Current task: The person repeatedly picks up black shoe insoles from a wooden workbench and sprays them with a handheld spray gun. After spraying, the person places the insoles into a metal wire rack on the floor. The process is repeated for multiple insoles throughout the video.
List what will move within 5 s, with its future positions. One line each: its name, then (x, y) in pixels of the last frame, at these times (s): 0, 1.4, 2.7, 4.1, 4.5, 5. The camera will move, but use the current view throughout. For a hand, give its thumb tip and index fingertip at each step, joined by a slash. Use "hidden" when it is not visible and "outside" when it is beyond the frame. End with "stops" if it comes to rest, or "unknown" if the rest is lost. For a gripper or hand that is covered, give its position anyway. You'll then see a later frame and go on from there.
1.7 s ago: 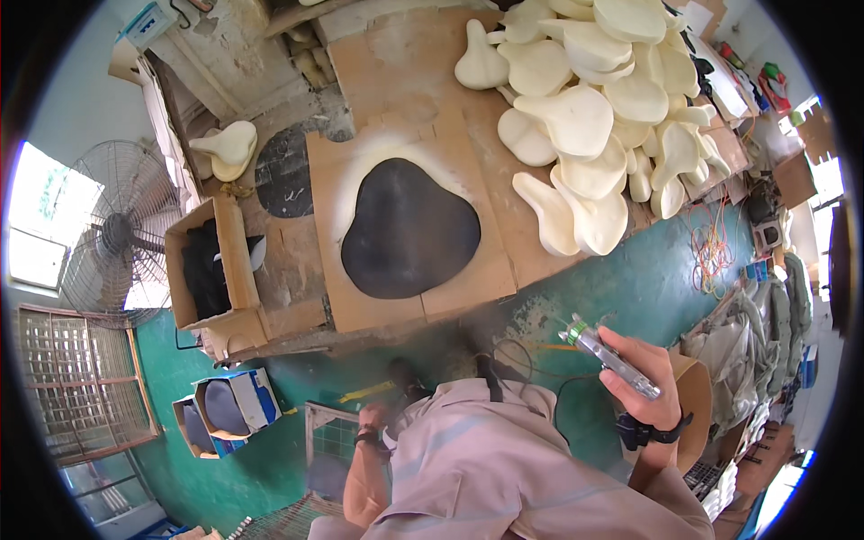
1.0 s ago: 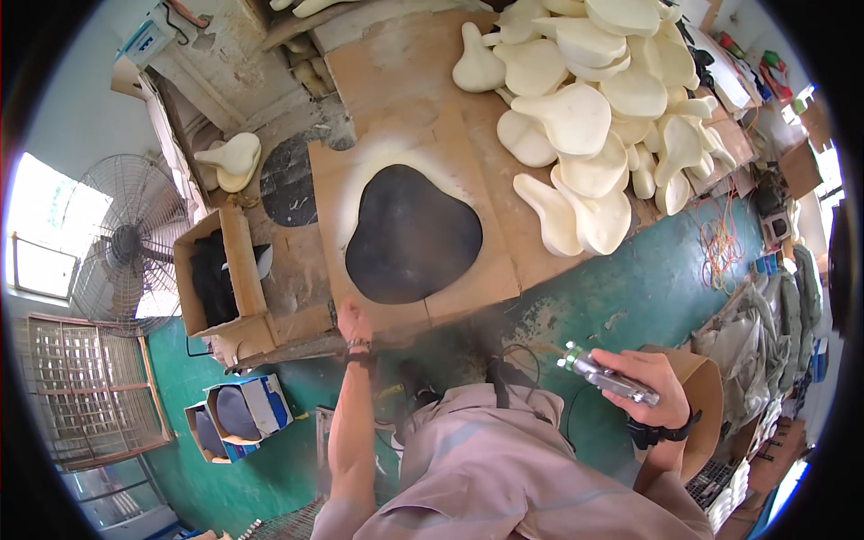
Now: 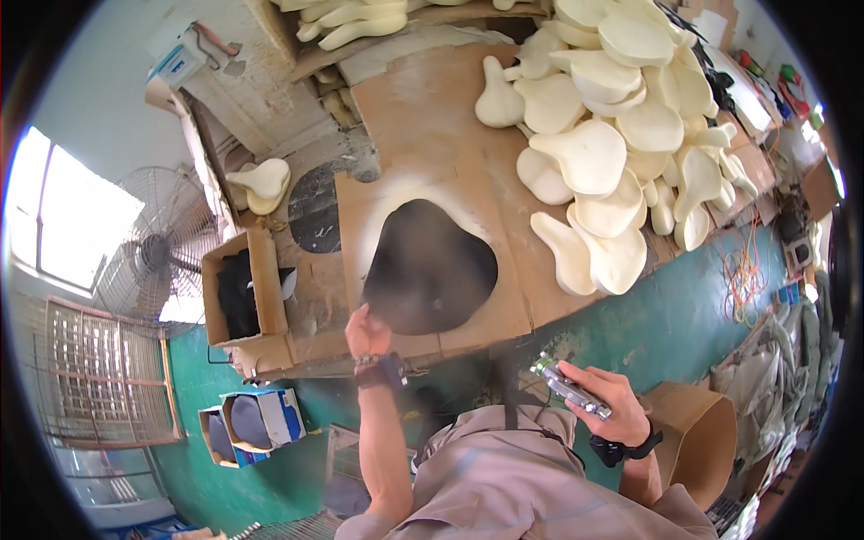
silver spray gun: (570, 387) (334, 505) (441, 450) (542, 428) (547, 434) (569, 436)
black saddle-shaped fabric piece: (429, 271) outside (302, 533) hidden hidden hidden
left hand: (363, 308)/(366, 304) outside (435, 458)/(421, 451) (397, 408)/(396, 392) (360, 423)/(357, 415) (400, 457)/(396, 454)
right hand: (572, 404)/(565, 363) (334, 507)/(330, 501) (444, 450)/(423, 439) (538, 443)/(542, 399) (542, 446)/(542, 403) (561, 448)/(564, 405)

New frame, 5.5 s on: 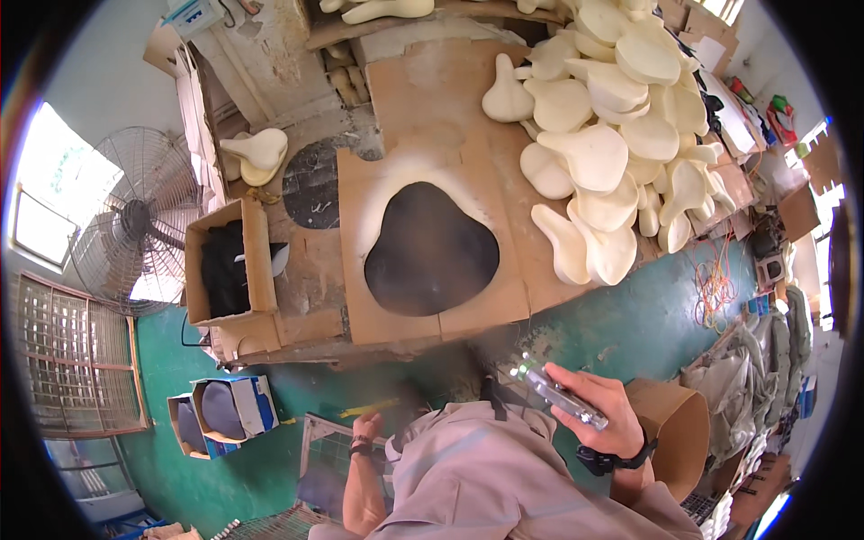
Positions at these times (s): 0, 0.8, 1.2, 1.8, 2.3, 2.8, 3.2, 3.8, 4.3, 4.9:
silver spray gun: (559, 394) (591, 410) (597, 379) (592, 383) (603, 377) (592, 404) (617, 403) (596, 378) (563, 357) (522, 437)
black saddle-shaped fabric piece: (431, 252) (431, 252) (431, 252) (431, 252) (431, 252) (431, 252) (431, 252) (426, 254) (332, 303) (392, 499)
left hand: (378, 414)/(378, 412) (386, 433)/(385, 428) (382, 420)/(382, 417) (385, 426)/(387, 423) (384, 418)/(384, 417) (362, 370)/(360, 366) (382, 306)/(374, 295) (378, 277)/(376, 284) (297, 359)/(304, 332) (413, 525)/(403, 515)
right hand: (558, 413)/(553, 365) (587, 425)/(586, 386) (588, 399)/(593, 353) (591, 405)/(587, 356) (598, 392)/(599, 348) (586, 420)/(588, 380) (615, 418)/(618, 376) (592, 394)/(598, 355) (566, 376)/(551, 336) (536, 439)/(501, 436)

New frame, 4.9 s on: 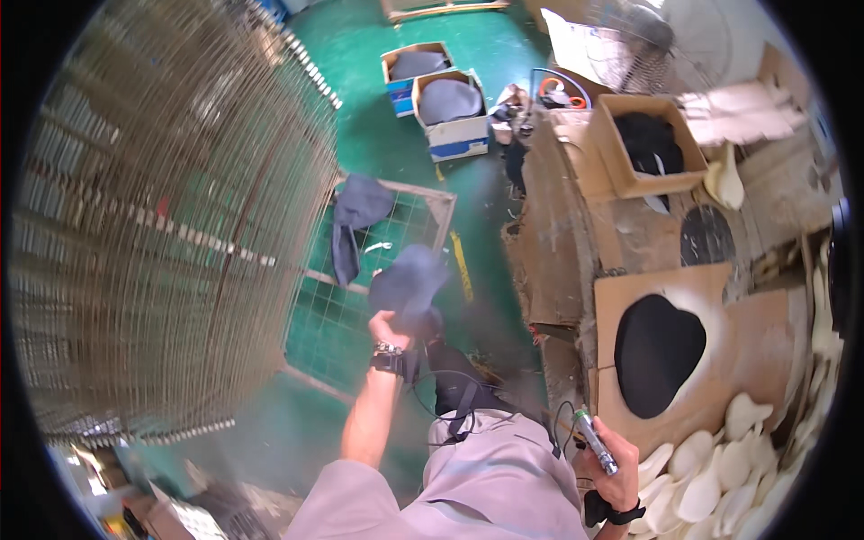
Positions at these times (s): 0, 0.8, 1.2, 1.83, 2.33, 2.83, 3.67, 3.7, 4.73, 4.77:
silver spray gun: (595, 441) (455, 325) (470, 349) (603, 453) (620, 471) (618, 504) (592, 519) (591, 521) (631, 495) (633, 495)
black saddle-shaped fabric piece: (408, 285) (326, 312) (331, 295) stops
left hand: (389, 309)/(398, 298) (308, 327)/(311, 324) (388, 350)/(389, 345) (424, 369)/(426, 360) (443, 332)/(445, 325) (479, 294)/(482, 291) stops
right hand: (591, 454)/(598, 423) (458, 339)/(449, 311) (474, 364)/(466, 331) (600, 462)/(604, 436) (607, 479)/(634, 462) (602, 503)/(635, 498) (579, 519)/(607, 512) (580, 521)/(605, 515) (616, 496)/(648, 484) (619, 495)/(651, 486)

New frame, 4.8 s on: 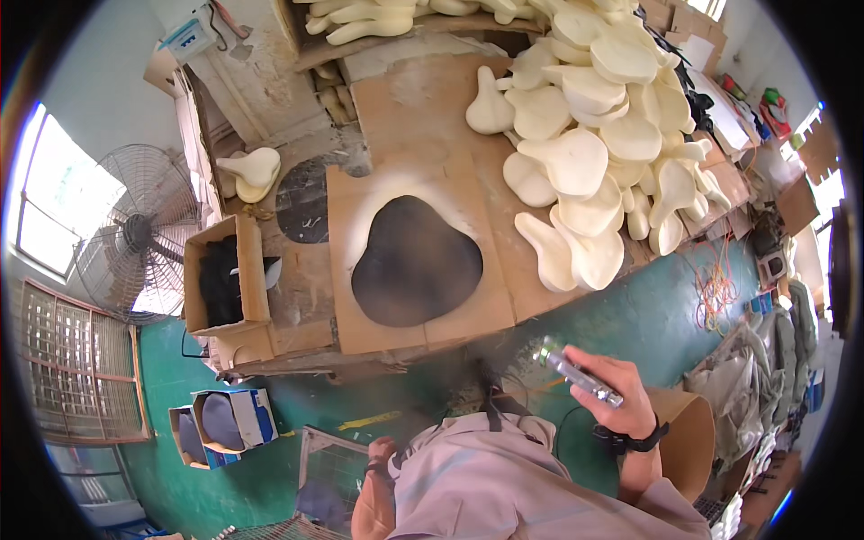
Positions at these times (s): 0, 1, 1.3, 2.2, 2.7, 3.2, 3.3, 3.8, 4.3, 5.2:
silver spray gun: (579, 375) (597, 372) (610, 390) (607, 395) (590, 398) (552, 363) (544, 360) (504, 385) (440, 455) (371, 539)
black saddle-shaped fabric piece: (416, 263) (416, 263) (416, 263) (416, 263) (425, 259) (409, 252) (394, 259) (316, 447) (441, 527) outside
left hand: (394, 442)/(391, 437) (391, 435)/(389, 429) (394, 436)/(391, 432) (373, 353)/(372, 346) (378, 304)/(370, 299) (357, 248)/(359, 258) (333, 260)/(334, 266) (345, 472)/(342, 466) (448, 521)/(445, 519) outside
right hand: (576, 392)/(571, 350) (591, 389)/(595, 346) (602, 405)/(601, 365) (598, 415)/(599, 376) (586, 412)/(588, 375) (556, 377)/(543, 347) (550, 375)/(532, 347) (519, 389)/(483, 378) (455, 453)/(422, 456) (374, 538)/(363, 539)

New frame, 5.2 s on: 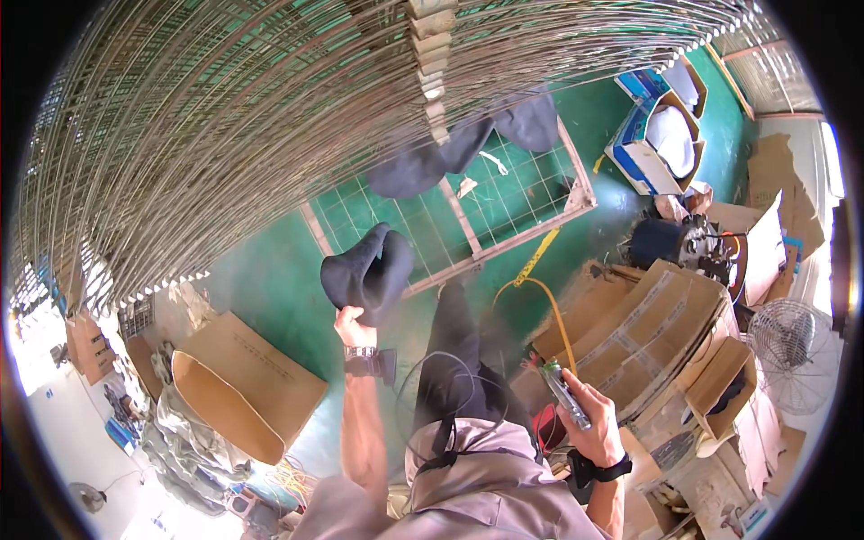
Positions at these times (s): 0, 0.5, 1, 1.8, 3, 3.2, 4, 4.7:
silver spray gun: (563, 393) (549, 390) (535, 380) (518, 371) (561, 526) (549, 536) outside outside
black saddle-shaped fabric piece: (367, 273) (348, 285) (349, 279) (331, 207) hidden hidden hidden hidden
left hand: (355, 310)/(350, 297) (337, 325)/(335, 314) (329, 302)/(325, 284) (410, 275)/(413, 274) (563, 537)/outside outside (562, 349)/(564, 338) (536, 325)/(537, 324)
right hand: (564, 411)/(568, 373) (553, 408)/(553, 372) (542, 400)/(540, 366) (525, 390)/(522, 358) (555, 507)/(581, 502) (548, 514)/(568, 514) outside outside

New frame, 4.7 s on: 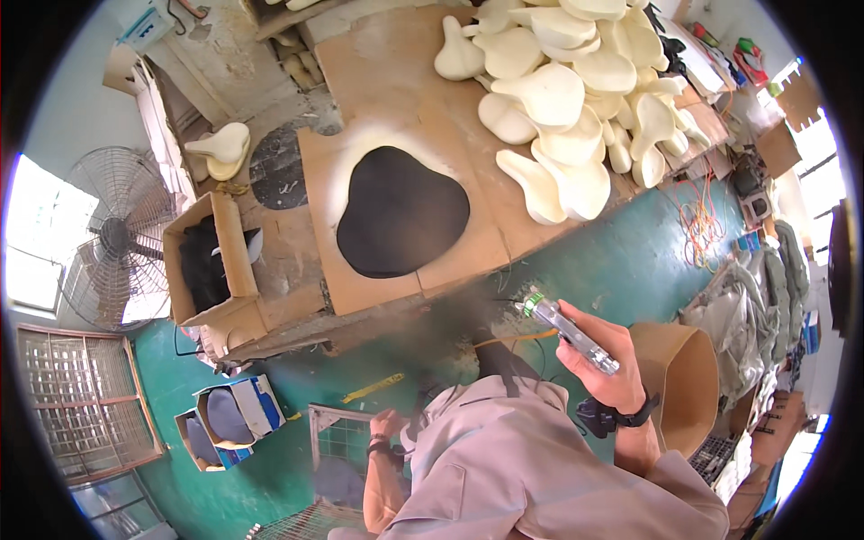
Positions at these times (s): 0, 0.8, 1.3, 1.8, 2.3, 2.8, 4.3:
silver spray gun: (570, 332) (600, 351) (512, 357) (499, 354) (510, 353) (558, 362) (563, 311)
left hand: (399, 415)/(398, 412) (401, 407)/(401, 406) (532, 402)/(535, 377) (543, 394)/(550, 374) (530, 398)/(530, 371) (386, 365)/(384, 356) (393, 408)/(393, 407)
right hand: (559, 354)/(563, 308) (593, 371)/(592, 328) (523, 390)/(510, 340) (514, 387)/(500, 341) (514, 379)/(509, 332) (553, 381)/(553, 338) (556, 328)/(560, 288)

